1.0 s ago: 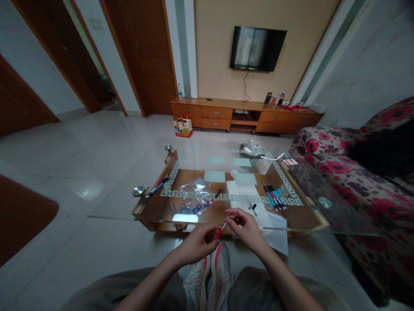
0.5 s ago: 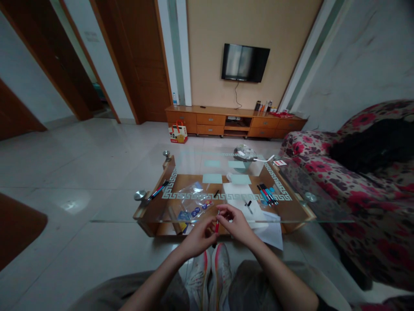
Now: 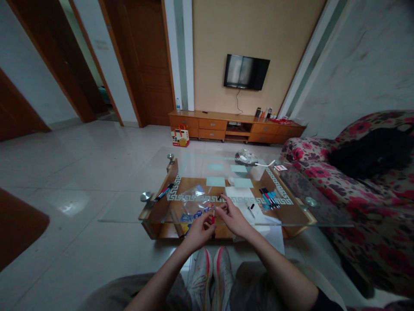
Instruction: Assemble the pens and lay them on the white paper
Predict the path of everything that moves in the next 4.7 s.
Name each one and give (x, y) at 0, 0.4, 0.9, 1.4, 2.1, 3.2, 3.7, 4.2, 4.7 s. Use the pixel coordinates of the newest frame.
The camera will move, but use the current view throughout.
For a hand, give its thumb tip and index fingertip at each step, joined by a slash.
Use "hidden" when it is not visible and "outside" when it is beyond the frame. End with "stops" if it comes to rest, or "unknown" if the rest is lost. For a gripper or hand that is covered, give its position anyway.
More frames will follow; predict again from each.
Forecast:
thin pen refill: (213, 212) (209, 208) (210, 210) (215, 213) (223, 218) hidden hidden hidden hidden
dark pen front section: (219, 197) (219, 198) (226, 199) (232, 211) (232, 211) (225, 218) (225, 220) (224, 222) (226, 224)
right hand: (219, 208)/(220, 195) (220, 201)/(220, 192) (225, 202)/(223, 196) (230, 213)/(229, 209) (237, 207)/(235, 204) (230, 217)/(228, 215) (229, 221)/(228, 218) (228, 220)/(227, 221) (229, 219)/(232, 233)

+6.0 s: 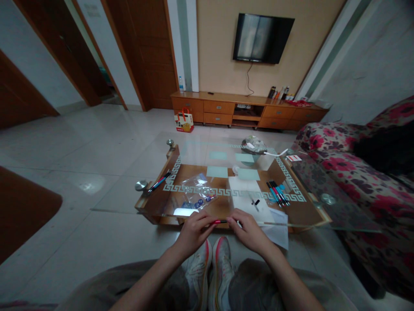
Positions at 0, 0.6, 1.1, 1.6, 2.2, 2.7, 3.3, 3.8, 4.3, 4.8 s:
red pen barrel: (216, 222) (216, 222) (217, 224) (217, 213) (217, 213) (222, 214) (225, 217) (215, 209) (210, 210) (211, 208)
left hand: (215, 225)/(219, 221) (215, 225)/(218, 222) (214, 226)/(219, 221) (209, 212)/(207, 206) (205, 209)/(199, 210) (213, 220)/(211, 208) (218, 228)/(220, 224) (204, 208)/(205, 205) (200, 205)/(194, 200) (202, 206)/(201, 205)
right hand: (229, 219)/(230, 227) (226, 221)/(227, 227) (226, 222)/(228, 232) (231, 215)/(229, 224) (228, 218)/(229, 226) (235, 209)/(235, 216) (241, 204)/(239, 205) (235, 210)/(234, 212) (229, 217)/(230, 219) (250, 203)/(250, 198)

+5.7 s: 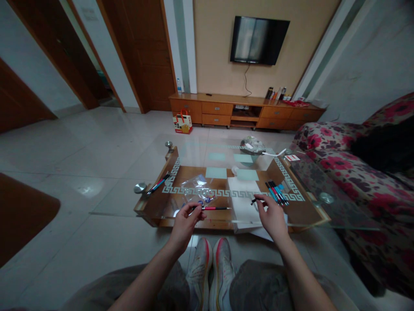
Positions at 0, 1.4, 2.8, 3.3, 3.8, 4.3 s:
red pen barrel: (210, 208) (211, 209) (216, 214) (216, 215) stops
black pen grip sleeve: (254, 200) (232, 209) (228, 214) (229, 216) stops
left hand: (201, 207)/(200, 206) (203, 209)/(202, 207) (207, 212)/(207, 210) (207, 213)/(206, 210) (209, 215)/(207, 212) (210, 216)/(206, 214)
right hand: (258, 201)/(254, 197) (236, 212)/(236, 208) (233, 217)/(232, 210) (236, 218)/(234, 210) (237, 220)/(235, 214) (237, 222)/(235, 215)

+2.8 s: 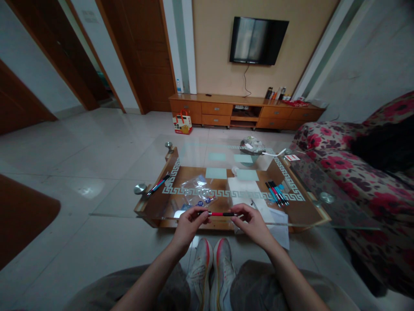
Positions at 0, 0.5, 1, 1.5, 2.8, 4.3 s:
red pen barrel: (217, 214) (217, 215) (217, 216) (217, 218) (222, 219) (221, 222)
left hand: (208, 213)/(207, 211) (207, 213)/(207, 211) (209, 215)/(208, 213) (210, 216)/(207, 215) (217, 226)/(216, 223) (218, 227)/(218, 227)
right hand: (233, 217)/(232, 211) (236, 219)/(234, 210) (237, 220)/(235, 214) (238, 223)/(235, 216) (238, 210)/(229, 208) (236, 212)/(226, 208)

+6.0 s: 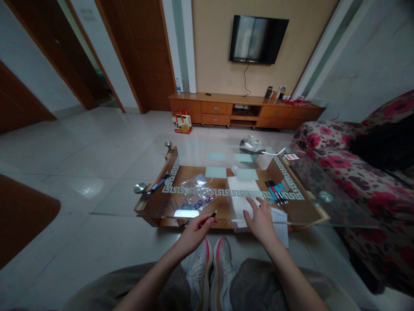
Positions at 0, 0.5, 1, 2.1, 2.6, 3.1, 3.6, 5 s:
red pen barrel: (204, 222) (204, 223) (208, 224) (213, 226) (214, 226) (213, 228) (214, 229) (215, 231)
black pen grip sleeve: (213, 215) (213, 215) (215, 218) (220, 222) (222, 224) (221, 226) (222, 228) (222, 230)
silver pen tip: (251, 203) (251, 203) (237, 205) (227, 218) (228, 221) (226, 225) (228, 226) (228, 228)
left hand: (214, 219)/(217, 221) (213, 218)/(215, 227) (214, 221)/(217, 229) (218, 227)/(218, 225) (218, 228)/(222, 224) (218, 230)/(222, 223) (218, 232)/(222, 226) (220, 235)/(223, 233)
right hand: (247, 210)/(248, 198) (246, 213)/(248, 200) (241, 207)/(237, 204) (230, 218)/(228, 216) (228, 223)/(226, 220) (227, 224)/(227, 226) (228, 219)/(228, 231) (226, 224)/(229, 234)

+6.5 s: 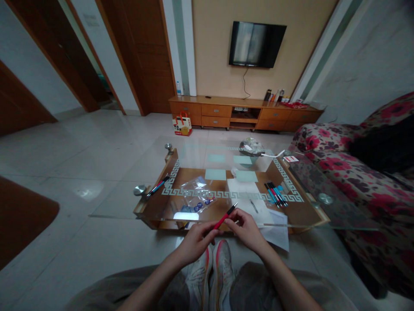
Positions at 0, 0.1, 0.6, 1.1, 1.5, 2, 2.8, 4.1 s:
red pen barrel: (221, 221) (221, 222) (265, 195) (269, 195) stops
black pen grip sleeve: (230, 210) (229, 210) (257, 188) (265, 188) stops
silver pen tip: (235, 205) (233, 204) (253, 184) hidden hidden hidden hidden hidden
blue pen with black grip: (155, 189) (155, 189) (155, 189) (155, 189) (155, 189) (157, 189) (159, 195) (214, 216)
left hand: (220, 232)/(226, 224) (221, 233)/(227, 225) (218, 232)/(222, 221) (218, 231)/(222, 224) (214, 223)/(218, 218) (169, 196)/(168, 189) (160, 197)/(164, 191) (206, 219)/(207, 211)
right hand: (226, 218)/(230, 221) (223, 222)/(226, 225) (265, 198)/(266, 197) (269, 196)/(268, 196) (269, 193)/(270, 195) (259, 205)/(257, 205) (245, 209)/(242, 209) (230, 214)/(231, 223)

